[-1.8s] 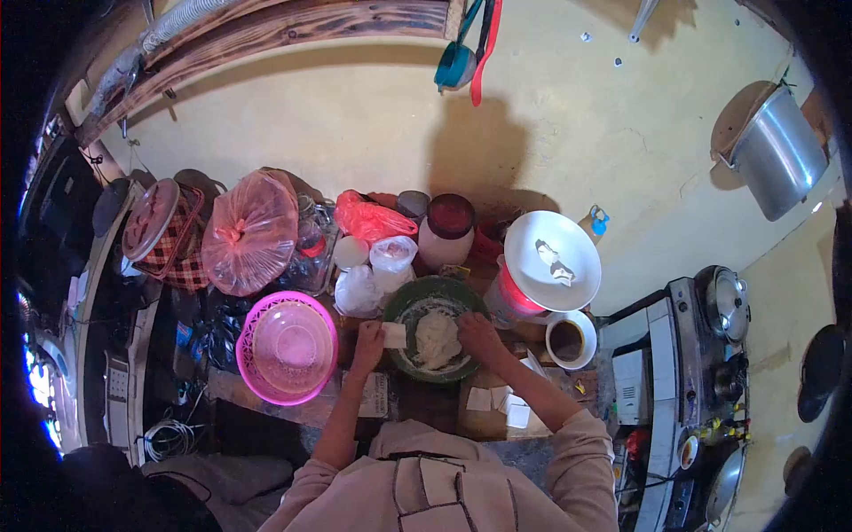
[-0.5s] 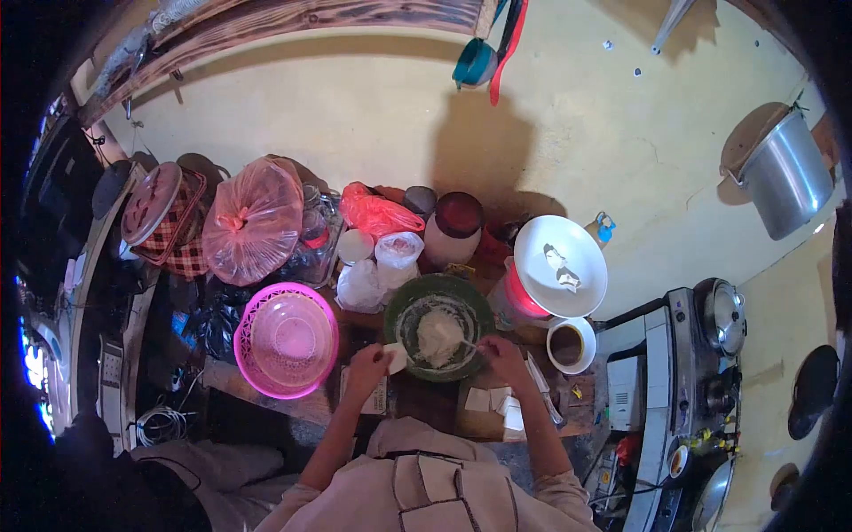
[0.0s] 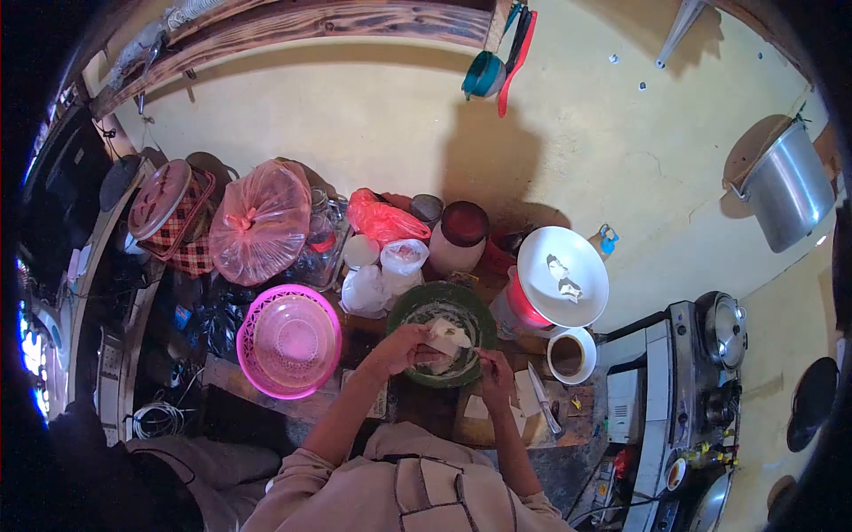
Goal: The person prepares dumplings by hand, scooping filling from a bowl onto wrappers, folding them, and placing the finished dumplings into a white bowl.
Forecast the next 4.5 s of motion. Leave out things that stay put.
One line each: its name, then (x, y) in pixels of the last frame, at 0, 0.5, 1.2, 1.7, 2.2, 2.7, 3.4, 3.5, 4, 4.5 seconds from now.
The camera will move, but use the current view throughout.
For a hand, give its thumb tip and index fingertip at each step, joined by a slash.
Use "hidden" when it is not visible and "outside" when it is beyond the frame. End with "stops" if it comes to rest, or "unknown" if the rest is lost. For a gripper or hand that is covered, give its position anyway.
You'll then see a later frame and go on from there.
metal spoon: (471, 348) (466, 354) (473, 350) (485, 319) stops
left hand: (433, 334)/(444, 333) (424, 334)/(437, 335) (414, 332)/(427, 334) (424, 345)/(438, 347) (427, 333)/(436, 337) (426, 340)/(438, 334) stops
right hand: (483, 359)/(479, 353) (480, 363)/(476, 358) (499, 369)/(494, 359) (460, 350)/(460, 342) (458, 355)/(460, 349) (459, 350)/(461, 347) (461, 350)/(461, 348) (462, 351)/(463, 349) (450, 354)/(476, 332) (458, 350)/(463, 340)

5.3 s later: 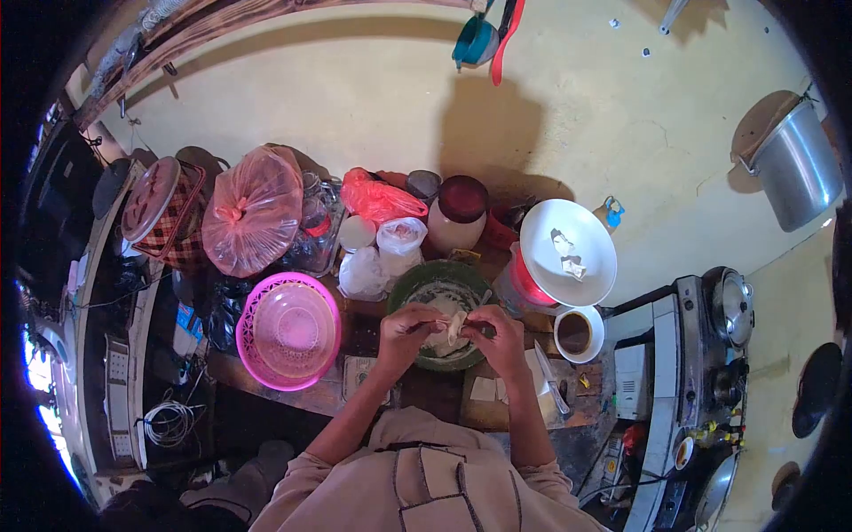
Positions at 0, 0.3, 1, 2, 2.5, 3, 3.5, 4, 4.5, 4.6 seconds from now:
square dumpling wrapper: (454, 326) (455, 325) (448, 320) (464, 331) (474, 333) (478, 337) (481, 331) (512, 319) (547, 250) (550, 251)
left hand: (438, 326)/(441, 317) (441, 326)/(445, 316) (437, 322)/(442, 315) (454, 335)/(454, 328) (463, 337)/(463, 326) (470, 340)/(469, 328) (470, 335)/(472, 324) (473, 326)/(478, 313) (409, 337)/(422, 340) (407, 339)/(421, 341)
right hand: (463, 332)/(473, 315) (466, 329)/(476, 313) (471, 326)/(474, 316) (473, 339)/(479, 329) (483, 337)/(486, 324) (489, 342)/(491, 331) (489, 337)/(493, 328) (523, 326)/(527, 316) (554, 257)/(559, 253) (557, 261)/(564, 255)

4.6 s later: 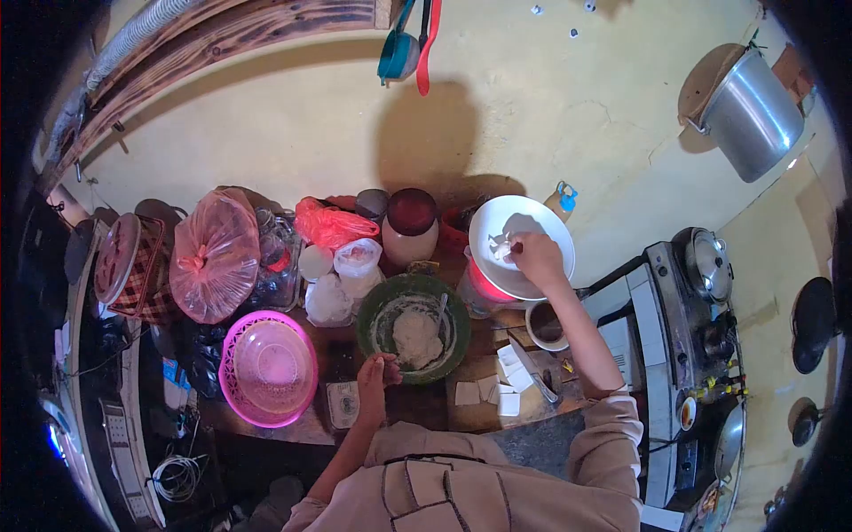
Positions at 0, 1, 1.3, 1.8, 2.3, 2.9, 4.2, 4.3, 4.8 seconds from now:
metal spoon: (441, 313) (441, 313) (441, 313) (441, 313) (423, 309) (423, 347) (439, 345) stops
square dumpling wrapper: (467, 394) (464, 394) (466, 394) (415, 385) (375, 362) (368, 353) (410, 348) stops
left hand: (378, 359)/(392, 359) (369, 376)/(380, 376) (402, 386)/(410, 387) (412, 389)/(409, 380) (371, 362)/(376, 366) (368, 347)/(367, 346) (400, 337)/(410, 337) stops
right hand: (512, 257)/(517, 250) (467, 403)/(469, 382) (467, 400)/(471, 384) (434, 385)/(439, 369) (432, 313)/(433, 309) (444, 345)/(438, 341) (456, 352)/(455, 349) (457, 353)/(457, 351) (462, 357)/(462, 355)

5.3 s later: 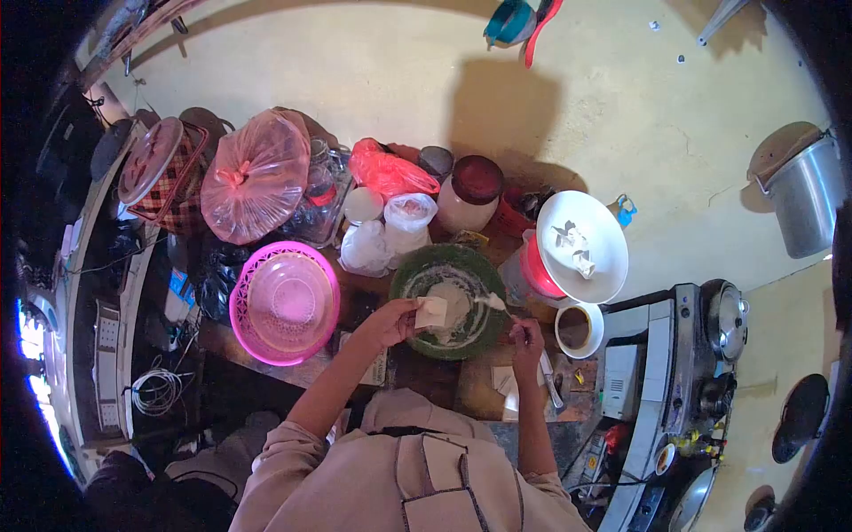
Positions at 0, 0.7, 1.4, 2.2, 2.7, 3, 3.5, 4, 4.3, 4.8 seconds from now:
square dumpling wrapper: (431, 313) (439, 321) (443, 329) (444, 319) (447, 320) (449, 320) (447, 319) (449, 327) stops
left hand: (418, 301)/(430, 302) (426, 317)/(439, 314) (434, 328)/(442, 319) (436, 314)/(434, 298) (439, 324)/(432, 294) (442, 327)/(435, 298) (431, 320)/(432, 307) (433, 322)/(440, 319) (445, 327)/(447, 320) (438, 325)/(440, 320)
right hand: (515, 329)/(513, 323) (464, 340)/(460, 335) (467, 321)/(467, 323) (462, 316)/(462, 318) (468, 320)/(465, 320) (467, 327)/(471, 317) (468, 338)/(470, 331) (465, 337)/(473, 330) (475, 331)/(484, 322) (462, 344)/(473, 328)

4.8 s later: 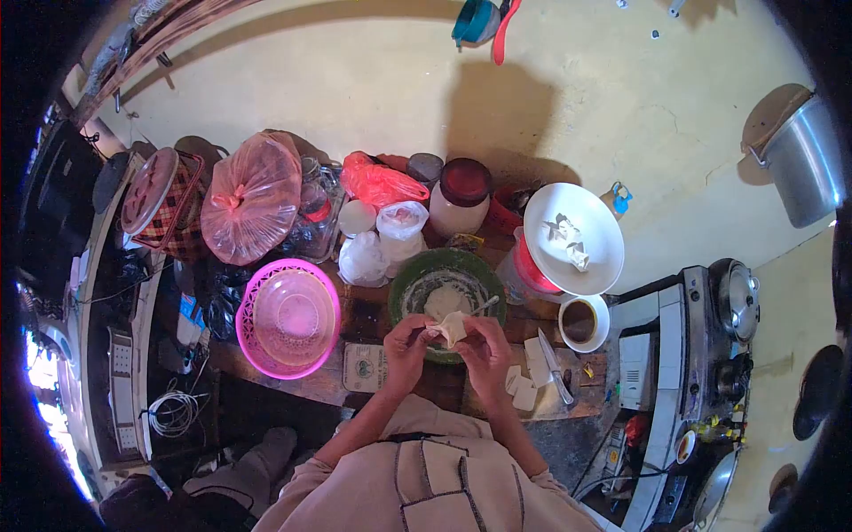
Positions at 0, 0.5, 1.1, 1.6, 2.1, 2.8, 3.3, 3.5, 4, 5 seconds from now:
square dumpling wrapper: (450, 329) (456, 335) (456, 333) (464, 321) (567, 252) stops
left hand: (431, 329)/(433, 324) (435, 338)/(438, 331) (445, 340)/(444, 329) (450, 330)/(452, 311) (365, 333)/(381, 330) (363, 340)/(378, 337) (375, 344)/(388, 342) (376, 345)/(389, 344) (371, 349)/(385, 348) (373, 352)/(386, 354)
right hand: (455, 346)/(465, 330) (464, 345)/(472, 339) (465, 341)/(481, 328) (472, 326)/(487, 316) (572, 260)/(573, 242) (550, 345)/(549, 342) (512, 380)/(523, 358) (515, 380)/(523, 362) (514, 379)/(522, 364) (523, 363)/(524, 361)

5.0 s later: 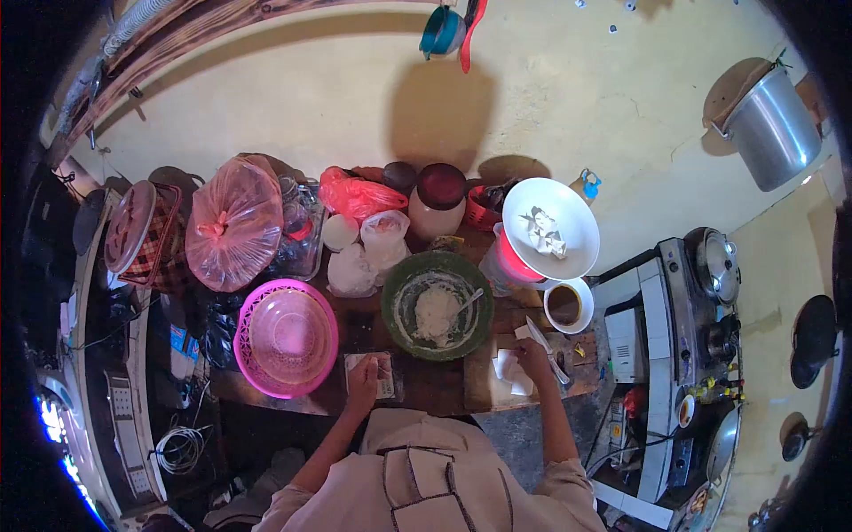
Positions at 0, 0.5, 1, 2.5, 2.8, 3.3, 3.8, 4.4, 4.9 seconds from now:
metal spoon: (467, 302) (467, 302) (453, 302) (439, 340) (461, 329) (475, 309) (465, 323) (472, 316) (474, 316)
square dumpling wrapper: (506, 363) (472, 361) (387, 315) (395, 328) (398, 337) (442, 310) (435, 311) (429, 314) (434, 323)
left hand: (375, 359)/(387, 359) (449, 367)/(446, 355) (380, 318)/(380, 320) (389, 330)/(397, 326) (393, 336)/(388, 329) (431, 306)/(441, 303) (421, 312)/(432, 308) (421, 316)/(431, 311) (425, 323)/(435, 318)
right hand: (517, 351)/(517, 349) (484, 355)/(486, 350) (459, 303)/(454, 299) (451, 341)/(445, 338) (477, 335)/(471, 332) (486, 320)/(480, 313) (476, 327)/(471, 322) (497, 327)/(486, 316) (503, 324)/(491, 314)

